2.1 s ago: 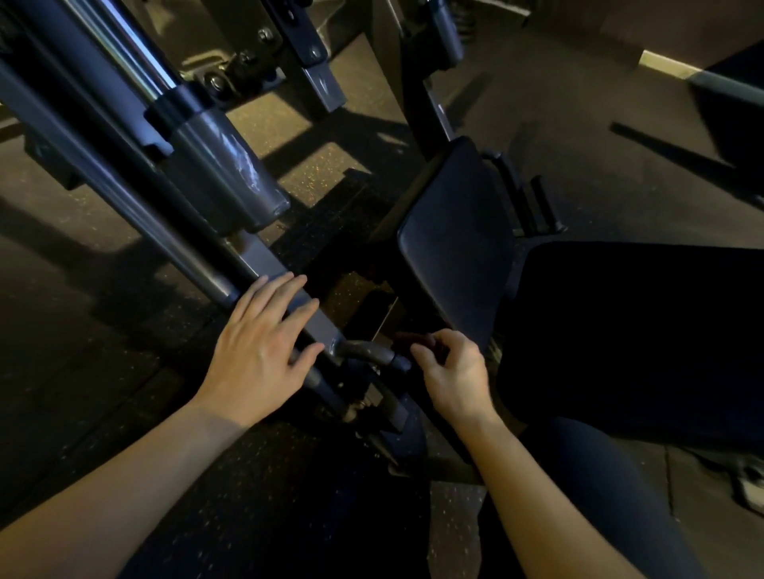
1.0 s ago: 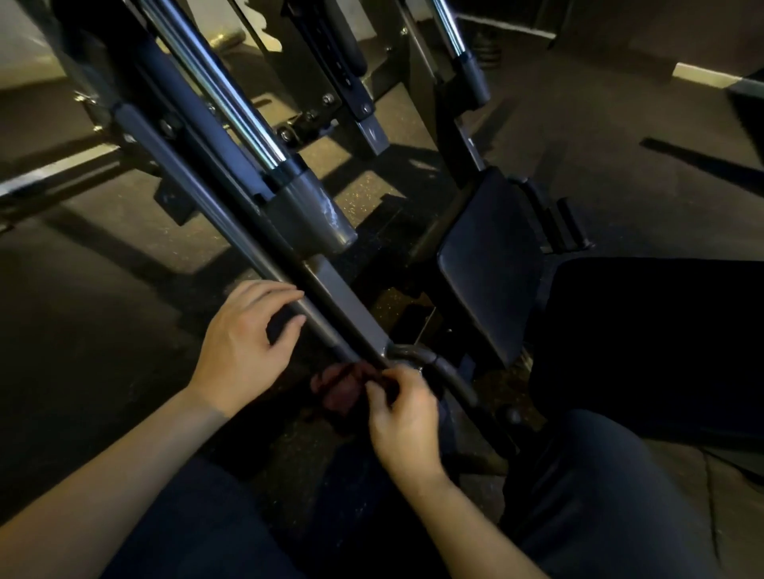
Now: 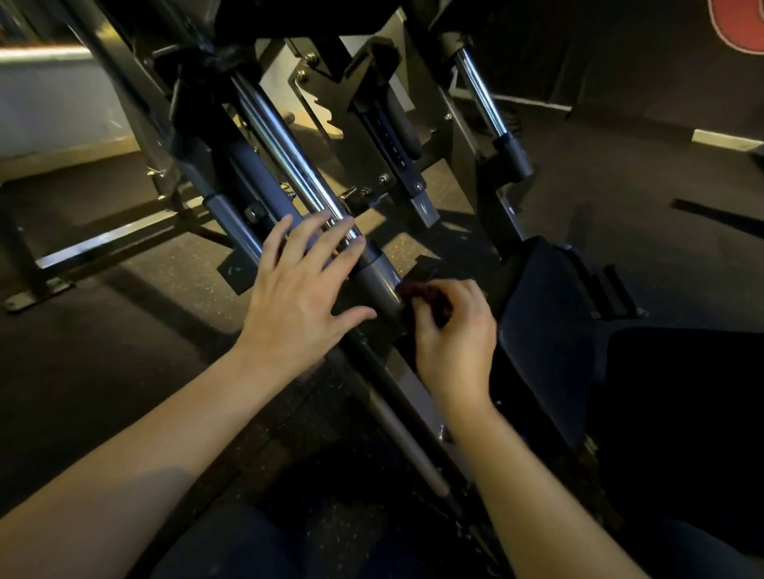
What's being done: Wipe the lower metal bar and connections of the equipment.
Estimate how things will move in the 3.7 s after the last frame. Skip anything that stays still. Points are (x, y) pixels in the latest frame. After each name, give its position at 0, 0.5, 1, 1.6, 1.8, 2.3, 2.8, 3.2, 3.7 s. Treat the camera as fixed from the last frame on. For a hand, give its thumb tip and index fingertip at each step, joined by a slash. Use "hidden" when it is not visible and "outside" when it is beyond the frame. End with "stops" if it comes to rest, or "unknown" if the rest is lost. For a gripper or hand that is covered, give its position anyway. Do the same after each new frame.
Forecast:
dark red cleaning cloth: (427, 298) (425, 282) (417, 284) (410, 275) (390, 272) (399, 280) (363, 259) (369, 341) (430, 288)
left hand: (371, 306)/(353, 239) (368, 298)/(354, 240) (369, 295)/(353, 239) (365, 294)/(350, 239) (360, 291)/(350, 238) (363, 297)/(348, 241) (314, 316)/(291, 275) (314, 342)/(307, 327) (403, 344)/(395, 329)
right hand: (419, 299)/(422, 281) (411, 282)/(409, 263) (416, 287)/(412, 270) (410, 293)/(404, 275) (383, 298)/(376, 280) (408, 278)/(400, 263) (374, 309)/(360, 308) (388, 330)/(369, 337) (423, 270)/(403, 265)

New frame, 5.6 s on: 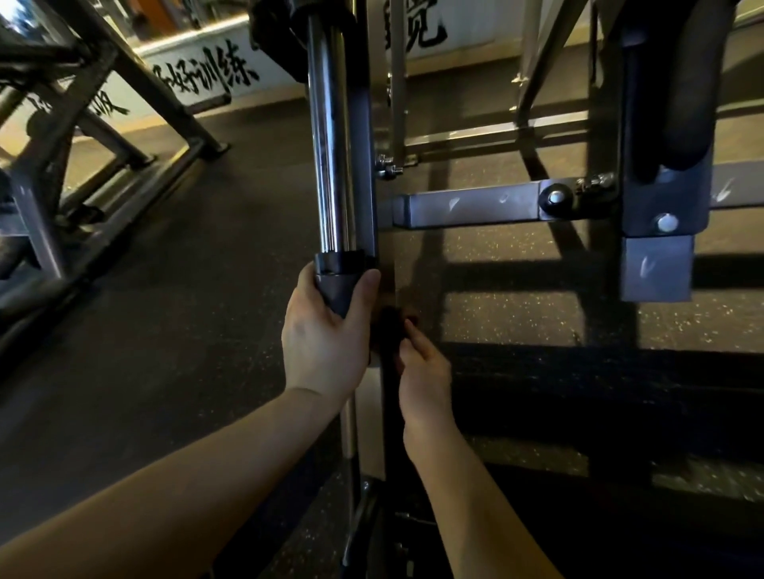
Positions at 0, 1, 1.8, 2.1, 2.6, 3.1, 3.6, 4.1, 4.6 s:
dark red cleaning cloth: (392, 332) (402, 224) (502, 195) (430, 199) (483, 199) (498, 209) (463, 213) (430, 217) (475, 272)
left hand: (369, 271)/(348, 267) (371, 273)/(326, 241) (391, 229)/(319, 141) (393, 230)/(322, 140) (392, 233)/(321, 139) (391, 233)/(321, 137) (392, 236)/(322, 140) (388, 234)/(323, 140) (394, 224)/(321, 144)
right hand: (405, 341)/(404, 314) (404, 216)/(409, 212) (509, 192)/(525, 173) (426, 206)/(434, 187) (483, 201)/(495, 188) (502, 211)/(511, 196) (465, 223)/(470, 196) (433, 228)/(435, 203) (485, 262)/(484, 249)

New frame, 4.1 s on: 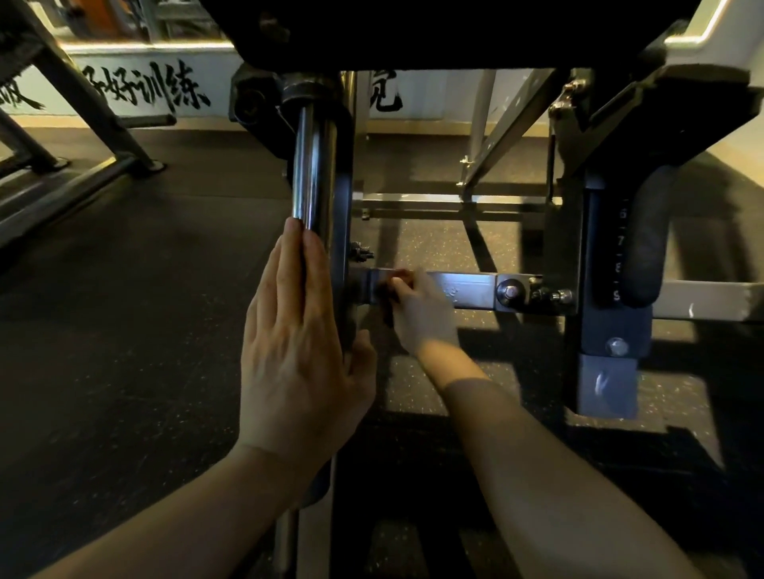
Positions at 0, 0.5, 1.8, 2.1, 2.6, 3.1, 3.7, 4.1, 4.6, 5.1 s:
dark red cleaning cloth: (392, 294) (441, 368) (589, 401) (585, 402) (637, 405) (632, 395) (666, 376) (671, 413) (703, 328) (628, 294)
left hand: (361, 334)/(303, 234) (372, 330)/(302, 239) (575, 356)/(549, 325) (596, 336)/(560, 295) (597, 338)/(578, 262) (587, 342)/(571, 266) (584, 343)/(571, 265) (603, 337)/(581, 260) (692, 295)/(686, 246) (680, 280)/(686, 230)
right hand: (394, 306)/(398, 280) (452, 359)/(450, 344) (607, 397)/(609, 395) (598, 396)/(607, 401) (657, 394)/(666, 400) (645, 379)/(660, 388) (678, 382)/(694, 377) (709, 412)/(707, 411) (723, 322)/(718, 316) (631, 295)/(631, 286)

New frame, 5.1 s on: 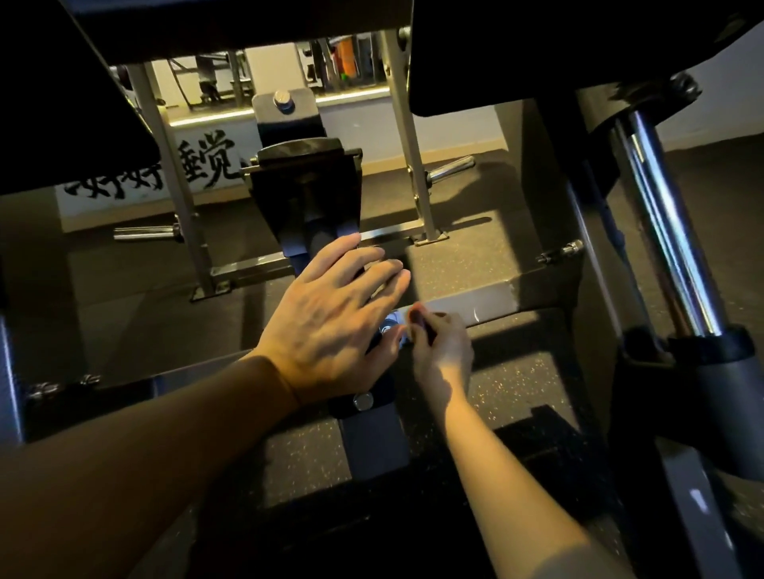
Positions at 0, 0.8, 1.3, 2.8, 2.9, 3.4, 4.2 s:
dark red cleaning cloth: (417, 320) (489, 297) (458, 310) (481, 282) (440, 295) (475, 309) outside
left hand: (393, 318)/(390, 268) (393, 311)/(389, 254) (392, 312)/(389, 258) (394, 315)/(389, 263) (394, 316)/(388, 262) (395, 313)/(386, 265) outside/(389, 454)
right hand: (417, 321)/(419, 311) (481, 307)/(493, 299) (447, 321)/(449, 310) (457, 299)/(457, 286) (423, 306)/(416, 294) (473, 310)/(477, 307) outside

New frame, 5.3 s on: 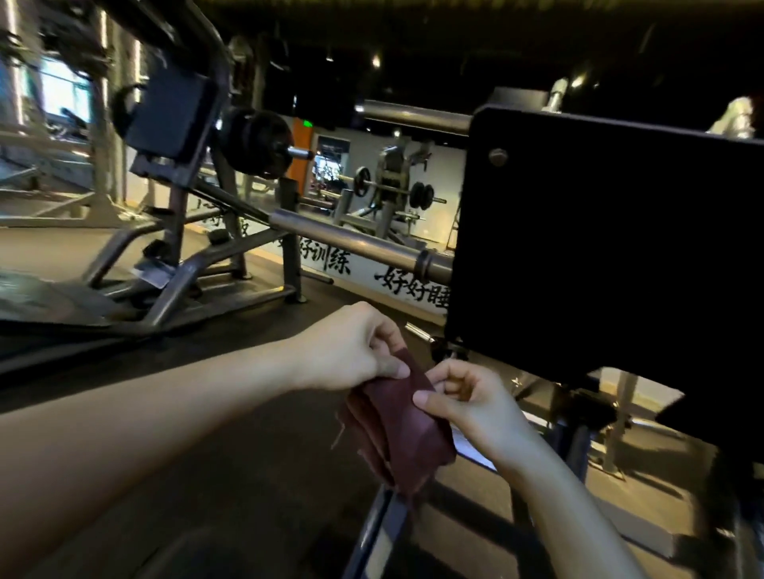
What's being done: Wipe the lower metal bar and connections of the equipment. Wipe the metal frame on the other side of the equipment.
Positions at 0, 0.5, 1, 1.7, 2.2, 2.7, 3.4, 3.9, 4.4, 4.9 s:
dark red cleaning cloth: (398, 424) (258, 293) (260, 108) (316, 43) (332, 75) (378, 106) (401, 115) (403, 115) (409, 115) (418, 123)
left hand: (407, 369)/(402, 364) (254, 277)/(249, 263) (274, 101)/(275, 91) (321, 35)/(321, 26) (346, 59)/(348, 56) (401, 85)/(402, 80) (401, 119)/(414, 104) (405, 116)/(419, 101) (417, 103)/(426, 107) (437, 105)/(444, 110)
right hand: (414, 395)/(415, 390) (268, 280)/(270, 278) (278, 96)/(270, 94) (329, 33)/(331, 37) (348, 70)/(345, 71) (392, 106)/(393, 107) (435, 118)/(443, 112) (438, 131)/(444, 113) stops

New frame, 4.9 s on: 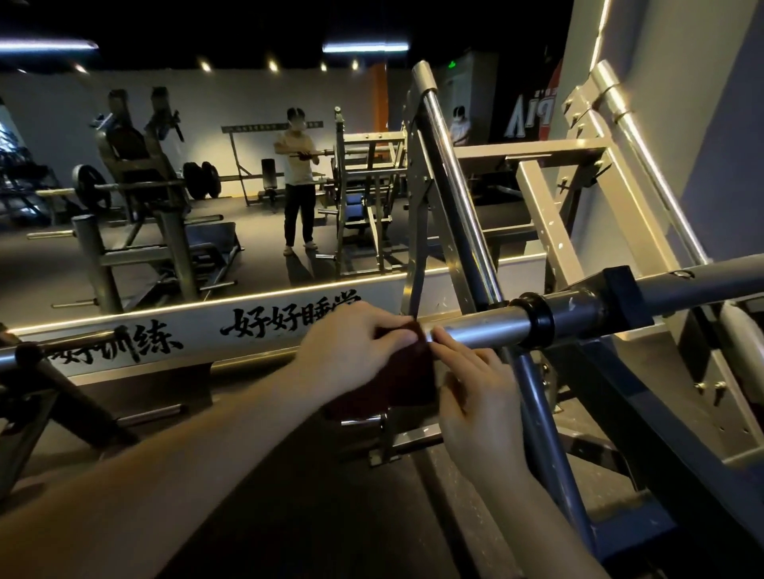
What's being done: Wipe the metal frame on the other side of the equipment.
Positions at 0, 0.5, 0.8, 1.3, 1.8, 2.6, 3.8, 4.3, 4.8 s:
dark red cleaning cloth: (388, 380) (476, 364) (450, 365) (459, 360) (405, 373) (364, 390) (621, 326) (578, 342) (563, 325)
left hand: (413, 325)/(417, 312) (497, 319)/(495, 299) (464, 326)/(467, 309) (475, 322)/(477, 301) (431, 339)/(433, 309) (412, 343)/(415, 334) (539, 305)/(541, 281) (553, 307)/(542, 302) (553, 308)/(537, 306)
right hand: (442, 384)/(434, 337) (538, 357)/(532, 320) (543, 365)/(533, 328) (547, 361)/(535, 329) (542, 356)/(532, 325) (457, 383)/(459, 356) (626, 307)/(646, 280) (579, 330)/(580, 313) (572, 298)/(574, 284)

